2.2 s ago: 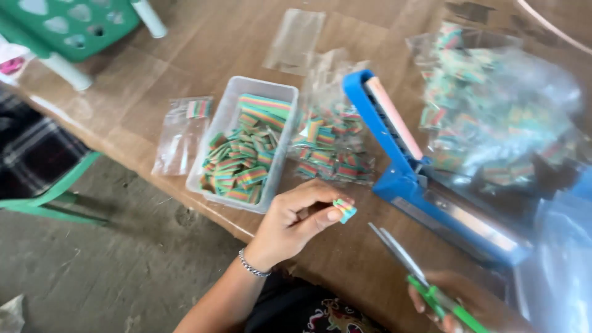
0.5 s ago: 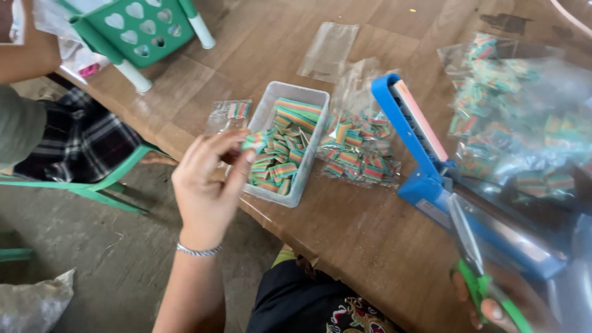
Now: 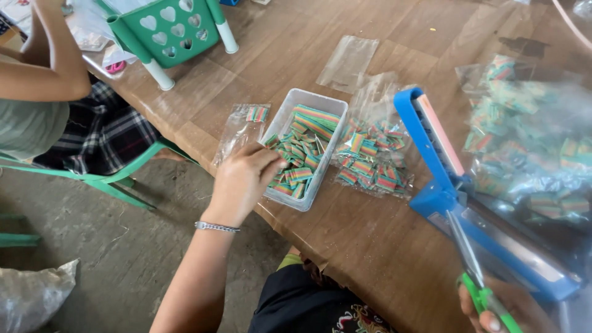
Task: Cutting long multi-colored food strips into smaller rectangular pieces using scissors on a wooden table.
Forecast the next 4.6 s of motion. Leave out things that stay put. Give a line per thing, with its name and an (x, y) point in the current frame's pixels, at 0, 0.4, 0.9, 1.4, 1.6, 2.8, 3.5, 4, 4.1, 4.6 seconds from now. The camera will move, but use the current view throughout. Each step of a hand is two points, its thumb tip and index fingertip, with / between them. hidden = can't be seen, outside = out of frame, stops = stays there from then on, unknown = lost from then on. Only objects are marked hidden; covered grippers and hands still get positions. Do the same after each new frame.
green-handled scissors: (479, 289) (441, 272) (428, 270) (428, 269) (429, 269) (503, 283) stops
rainbow candy strip: hidden hidden hidden hidden hidden (412, 216) (414, 224) (415, 222) (413, 231) (400, 226)
left hand: (281, 160)/(275, 163) (265, 135)/(266, 125) (296, 116)/(304, 121) (295, 111)/(302, 118) (294, 113)/(300, 120) (384, 244)/(395, 240) (403, 238)/(412, 229) (399, 234)/(420, 213) (400, 234)/(416, 219) (388, 226)/(391, 220)
right hand: (470, 310)/(464, 310) (446, 300)/(456, 290) (438, 293)/(449, 268) (439, 291)/(447, 270) (441, 292)/(446, 269) (418, 223)/(399, 218) (415, 240)/(394, 240) (403, 245)/(394, 238) (401, 246)/(395, 242) (400, 250)/(413, 213)

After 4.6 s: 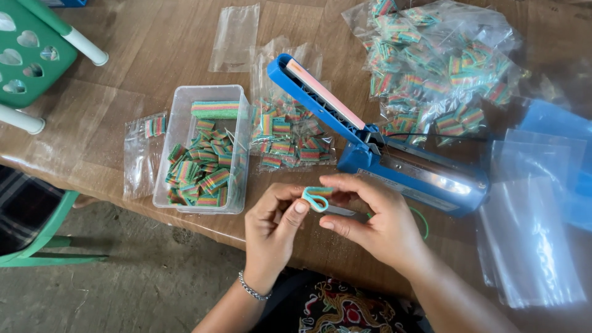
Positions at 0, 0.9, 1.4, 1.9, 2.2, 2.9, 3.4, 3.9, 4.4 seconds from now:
rainbow candy strip: (316, 198) (318, 207) (315, 208) (314, 213) (313, 215) (308, 214) (326, 230) (336, 234) (345, 233)
left hand: (304, 203)/(306, 195) (316, 221)/(315, 196) (313, 218)/(310, 203) (314, 222)/(307, 209) (314, 220)/(308, 212) (305, 223)/(303, 210) (325, 241)/(321, 224) (329, 243)/(316, 229) (334, 242)/(329, 234)
right hand: (323, 221)/(324, 180) (326, 213)/(322, 199) (325, 216)/(322, 203) (322, 219)/(329, 215) (322, 219)/(325, 213) (413, 263)/(407, 229) (365, 260)/(363, 215) (339, 247)/(337, 230) (345, 246)/(348, 227)

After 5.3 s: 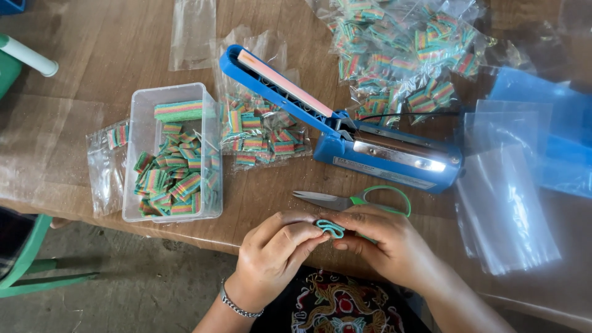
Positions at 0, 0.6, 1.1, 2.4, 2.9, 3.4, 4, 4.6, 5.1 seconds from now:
green-handled scissors: (353, 203) (353, 203) (353, 203) (356, 207) (384, 216) (391, 211) (366, 264) (381, 207) (365, 205)
rainbow candy strip: (330, 228) (338, 230) (337, 232) (309, 215) (293, 207) (282, 195) (289, 199) (276, 212) (295, 229)
left hand: (325, 237)/(317, 230) (331, 243)/(326, 218) (331, 238)/(327, 226) (305, 224)/(304, 211) (285, 215)/(286, 205) (276, 205)/(275, 196) (279, 210)/(285, 202) (280, 221)/(270, 212) (296, 240)/(287, 229)
right hand: (337, 242)/(324, 214) (343, 236)/(334, 220) (343, 238)/(332, 224) (383, 233)/(379, 204) (407, 241)/(389, 216) (412, 245)/(388, 227) (410, 297)/(369, 296) (386, 233)/(394, 212) (367, 233)/(356, 193)

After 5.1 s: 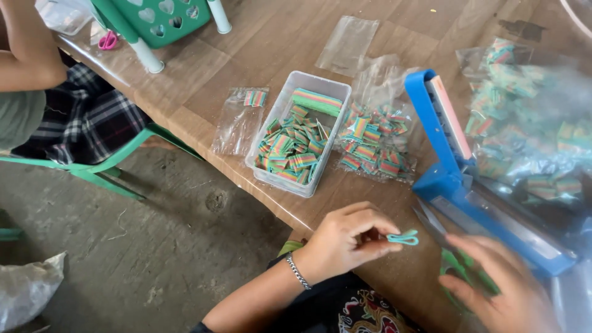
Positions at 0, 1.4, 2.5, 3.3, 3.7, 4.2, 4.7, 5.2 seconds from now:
rainbow candy strip: (403, 239) (417, 238) (413, 239) (413, 240) (410, 240) (391, 219) (381, 216) (384, 220)
left hand: (398, 248)/(396, 235) (409, 246)/(413, 232) (411, 249)/(412, 240) (412, 249)/(415, 241) (408, 246)/(410, 239) (390, 227)/(389, 219) (381, 223)/(380, 212) (384, 228)/(384, 218)
right hand: (446, 279)/(451, 238) (417, 245)/(427, 237) (419, 247)/(422, 243) (422, 247)/(422, 242) (420, 248)/(420, 241) (476, 230)/(484, 251) (476, 245)/(480, 241) (469, 283)/(475, 265)

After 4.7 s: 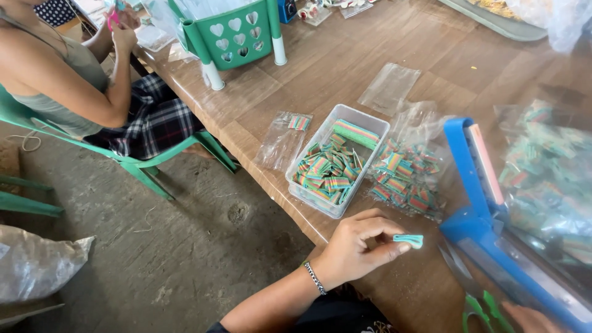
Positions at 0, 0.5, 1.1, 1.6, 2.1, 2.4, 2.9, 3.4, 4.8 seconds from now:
green-handled scissors: (475, 296) (475, 296) (514, 320) (467, 323) outside (488, 330) (472, 332) outside outside
rainbow candy strip: (408, 240) (411, 245) (409, 233) (406, 238) (411, 246) (421, 260) (419, 266) (426, 267) (436, 276)
left hand: (407, 247)/(408, 238) (410, 253)/(411, 243) (407, 241)/(410, 235) (405, 245)/(408, 241) (404, 251)/(406, 252) (415, 265)/(417, 266) (417, 276)/(414, 274) (423, 274)/(421, 267) (434, 286)/(433, 275)
right hand: (501, 302)/(506, 299) outside/(498, 318) (477, 327)/(457, 307) outside outside outside outside outside outside

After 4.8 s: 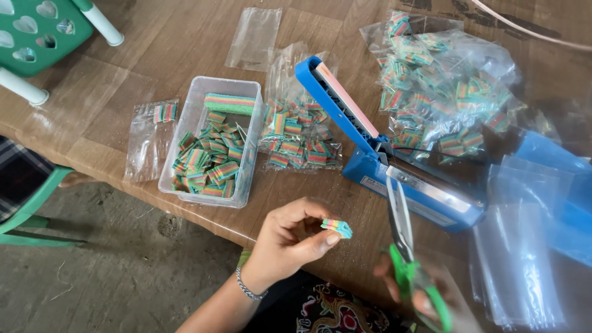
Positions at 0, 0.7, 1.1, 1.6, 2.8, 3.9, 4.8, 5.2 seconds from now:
green-handled scissors: (405, 260) (419, 306) (413, 301) (397, 291) (359, 228) (359, 242) stops
rainbow candy strip: (338, 228) (341, 243) (347, 255) (340, 251) hidden hidden hidden hidden
rainbow candy strip: hidden hidden hidden hidden hidden hidden (348, 211) (360, 201)
left hand: (338, 238)/(335, 228) (337, 251)/(342, 242) (341, 262)/(346, 254) (334, 257)/(333, 250) (214, 150)/(212, 153) (211, 100)/(220, 105) (335, 228)/(336, 224) (335, 213)/(350, 202)
right hand: (418, 297)/(380, 275) (421, 314)/(400, 316) (412, 293)/(396, 315) (399, 291)/(396, 309) (385, 244)/(396, 213) (379, 237)/(383, 210) (366, 209)/(356, 210) (372, 201)/(369, 203)

